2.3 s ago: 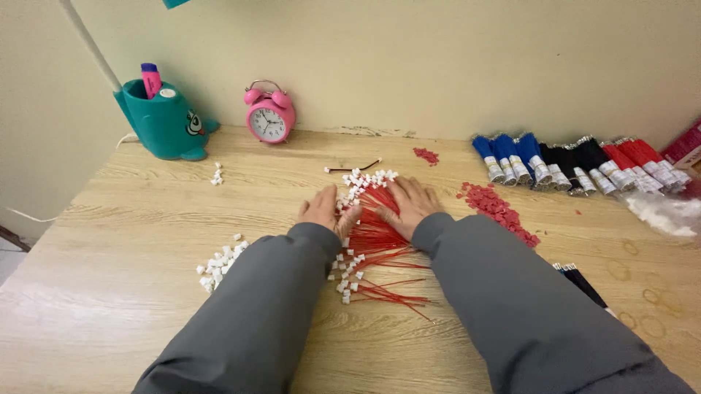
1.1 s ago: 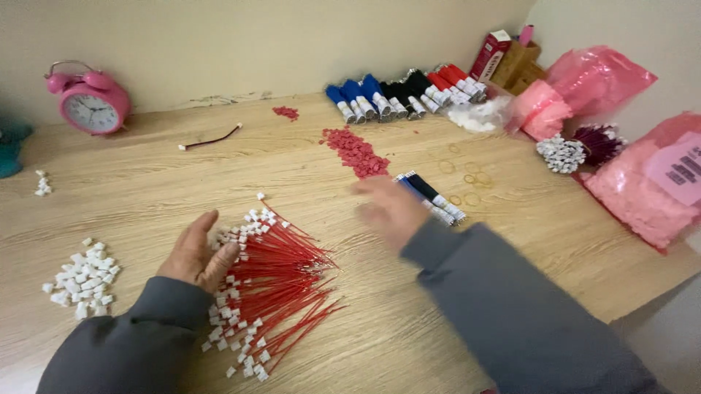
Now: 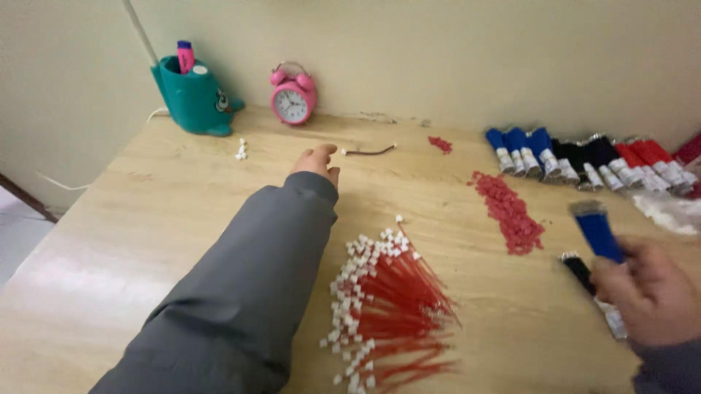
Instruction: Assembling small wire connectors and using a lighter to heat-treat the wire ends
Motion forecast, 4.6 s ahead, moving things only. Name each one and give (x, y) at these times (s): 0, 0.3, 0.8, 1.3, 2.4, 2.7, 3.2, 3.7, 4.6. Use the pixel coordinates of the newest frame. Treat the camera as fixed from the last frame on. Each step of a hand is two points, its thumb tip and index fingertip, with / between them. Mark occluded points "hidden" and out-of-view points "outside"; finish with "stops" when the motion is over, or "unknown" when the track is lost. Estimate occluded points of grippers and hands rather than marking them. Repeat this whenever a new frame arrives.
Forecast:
blue wire bundle: (600, 239) (537, 198) (486, 162) (500, 166) (454, 147) (431, 138) (406, 194) (449, 281) (480, 335)
short cable with two white connectors: (370, 152) (371, 151) (403, 145) (419, 191) (386, 172) (375, 154) (382, 167) stops
white paper wrapper: hidden hidden hidden (485, 216) (439, 187) (415, 169) (420, 210) (479, 307) outside
yellow rubber band: hidden hidden hidden hidden hidden hidden hidden (464, 306) (514, 387)
left hand: (334, 167)/(333, 148) (337, 160)/(347, 146) (373, 158)/(378, 153) (376, 192)/(387, 186) (350, 191)/(347, 176) (345, 194)/(341, 180) (376, 194)/(371, 159) (441, 329)/(447, 294) outside/(503, 367)
right hand: (600, 265)/(608, 246) (500, 210)/(501, 201) (456, 171)/(467, 165) (458, 178)/(468, 173) (419, 156)/(429, 153) (399, 142)/(409, 142) (409, 230)/(406, 204) (487, 326)/(498, 320) outside

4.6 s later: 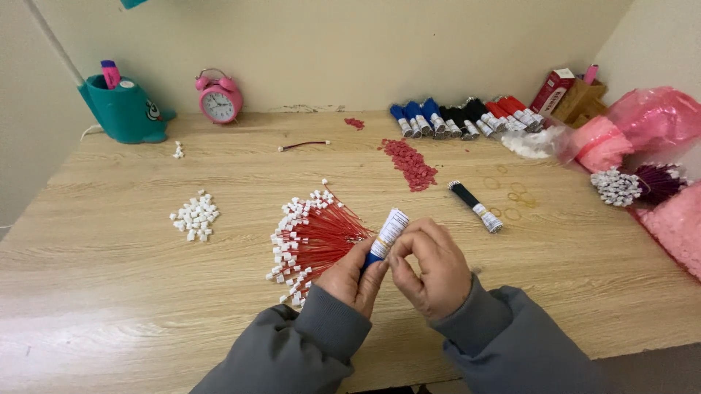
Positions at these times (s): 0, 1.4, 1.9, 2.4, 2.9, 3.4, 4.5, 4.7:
blue wire bundle: (384, 240) (393, 267) (375, 266) (388, 251) (399, 256) (410, 261) (417, 319) (436, 257)
white paper wrapper: (390, 232) (401, 264) (382, 263) (394, 247) (405, 251) (417, 255) hidden hidden
yellow rubber band: (387, 242) (425, 237) (433, 198) (546, 225) hidden hidden hidden hidden
left hand: (384, 264)/(385, 239) (379, 282)/(385, 260) (364, 279)/(364, 258) (379, 274)/(384, 252) (393, 277)/(394, 264) (401, 287)/(391, 246) (433, 331)/(402, 249) (355, 267)/(326, 213)
right hand: (393, 256)/(395, 257) (427, 218)/(420, 221) (441, 208)/(432, 205) (550, 236)/(553, 242) (514, 210)/(512, 196) (411, 261)/(413, 233) (433, 334)/(433, 321) (435, 278)/(449, 271)

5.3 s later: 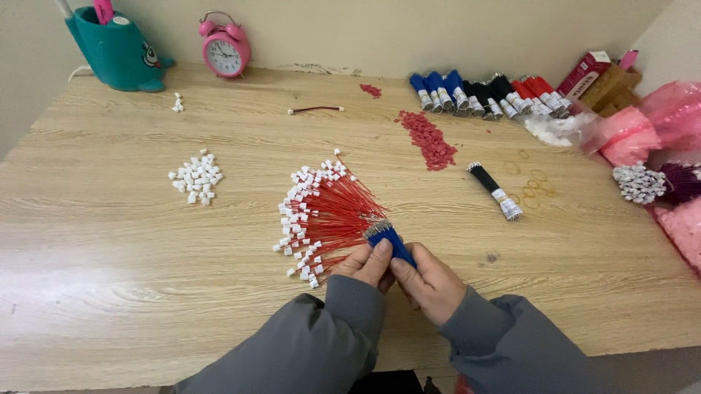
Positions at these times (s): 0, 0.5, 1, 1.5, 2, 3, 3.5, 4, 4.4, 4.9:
blue wire bundle: (392, 245) (394, 246) (394, 252) (388, 269) (332, 244) (337, 225) (352, 156) (362, 108) (361, 121) (344, 128)
smaller bunch of blue wires: hidden hidden hidden (416, 232) (468, 211) (467, 231) (467, 231) hidden hidden hidden
red wire with white connector: hidden hidden hidden hidden hidden hidden hidden (345, 161) (345, 175) (332, 163)
left hand: (387, 246)/(394, 241) (382, 243)/(390, 241) (384, 250)/(388, 237) (365, 246)/(374, 245) (309, 222)/(316, 217) (334, 222)/(348, 195) (336, 182)/(341, 159) (333, 149)/(342, 140) (343, 173)/(341, 169) (308, 157)/(312, 149)
right hand: (395, 262)/(396, 268) (400, 256)/(394, 254) (397, 260)/(400, 264) (412, 246)/(407, 259) (468, 225)/(483, 228) (348, 245)/(334, 209) (340, 222)/(336, 217) (353, 108)/(357, 120) (352, 124)/(355, 132) (332, 139)/(337, 138)

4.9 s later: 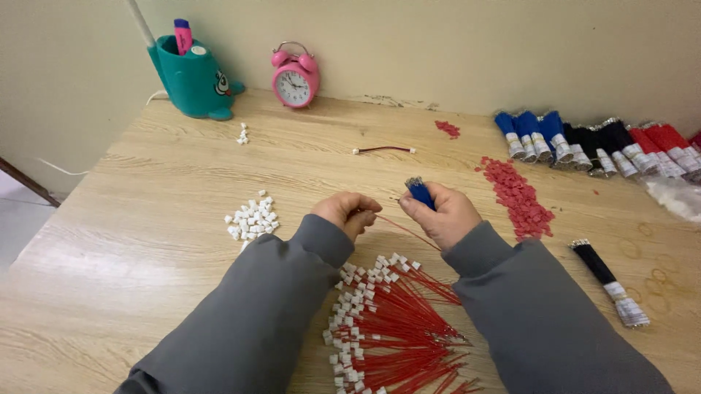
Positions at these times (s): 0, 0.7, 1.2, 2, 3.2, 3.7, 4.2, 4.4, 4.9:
blue wire bundle: (421, 194) (411, 205) (410, 206) (449, 177) (408, 211) (402, 214) (406, 209) stops
red wire with white connector: (400, 228) (383, 216) (386, 216) (396, 206) (390, 196) stops
red wire with white connector: hidden hidden hidden hidden (406, 238) (385, 221) (389, 218) (393, 218) (390, 213)
left hand: (372, 215)/(377, 206) (374, 214)/(379, 207) (374, 213)/(380, 207) (363, 200)/(365, 193) (384, 241)/(389, 236) (387, 220)/(386, 217) (380, 217)/(383, 216) (373, 213)/(380, 207) (374, 216)/(380, 208)
right hand: (405, 206)/(411, 204) (395, 215)/(399, 209) (394, 217)/(400, 214) (435, 181)/(439, 189) (391, 216)/(393, 219) (389, 223)/(398, 231) (389, 220)/(392, 215) stops

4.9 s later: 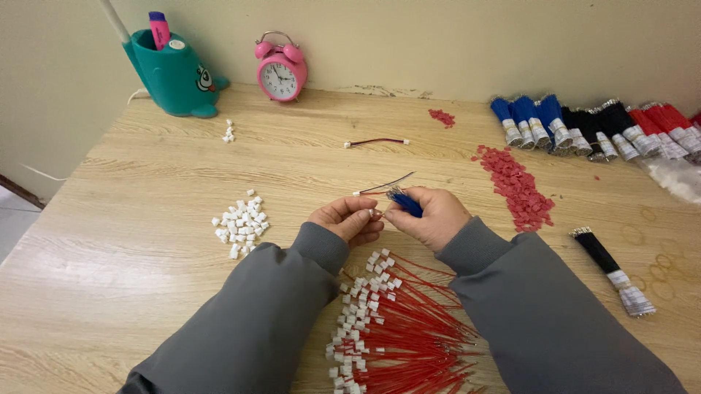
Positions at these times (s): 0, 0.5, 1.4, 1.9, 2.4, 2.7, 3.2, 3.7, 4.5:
blue wire bundle: (405, 202) (404, 204) (398, 205) (402, 200) (447, 159) (431, 171) (399, 205) (396, 212) (395, 217)
red wire with white connector: (379, 214) (379, 216) (380, 216) (383, 212) (384, 197) stops
red wire with white connector: hidden hidden hidden hidden hidden hidden (395, 254) (389, 240) (380, 227)
left hand: (368, 213)/(374, 204) (371, 216)/(376, 207) (373, 216)/(377, 207) (375, 211)/(377, 203) (384, 258)/(392, 228) (393, 259)/(392, 251) (380, 249)/(382, 242) (374, 235)/(376, 230) (370, 221)/(368, 216)
right hand: (388, 217)/(390, 210) (387, 218)/(390, 210) (385, 216)/(388, 211) (388, 209)/(400, 209) (434, 159)/(436, 170) (420, 169)/(424, 189) (389, 211)/(399, 216) (383, 220)/(393, 234) (383, 229)/(389, 235)

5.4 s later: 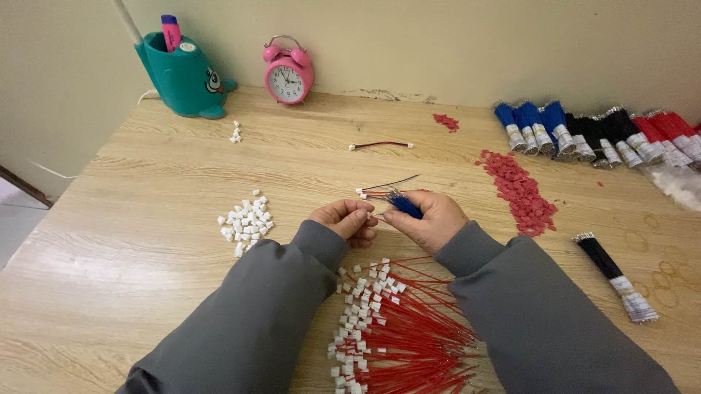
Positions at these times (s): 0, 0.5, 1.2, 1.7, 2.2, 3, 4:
blue wire bundle: (405, 206) (404, 208) (397, 213) (457, 168) (411, 195) (400, 214) (401, 212)
red wire with white connector: (378, 218) (379, 218) (378, 216) (392, 217) (383, 216) hidden hidden
left hand: (365, 212)/(369, 209) (367, 212)/(373, 211) (372, 213)/(376, 214) (370, 217)/(365, 197) (363, 278)/(362, 268) (376, 224)/(374, 220) (370, 225)/(372, 206)
right hand: (388, 215)/(391, 209) (387, 217)/(388, 211) (383, 220)/(388, 218) (445, 168)/(445, 185) (403, 203)/(404, 209) (383, 227)/(388, 222) (387, 223)/(386, 214)

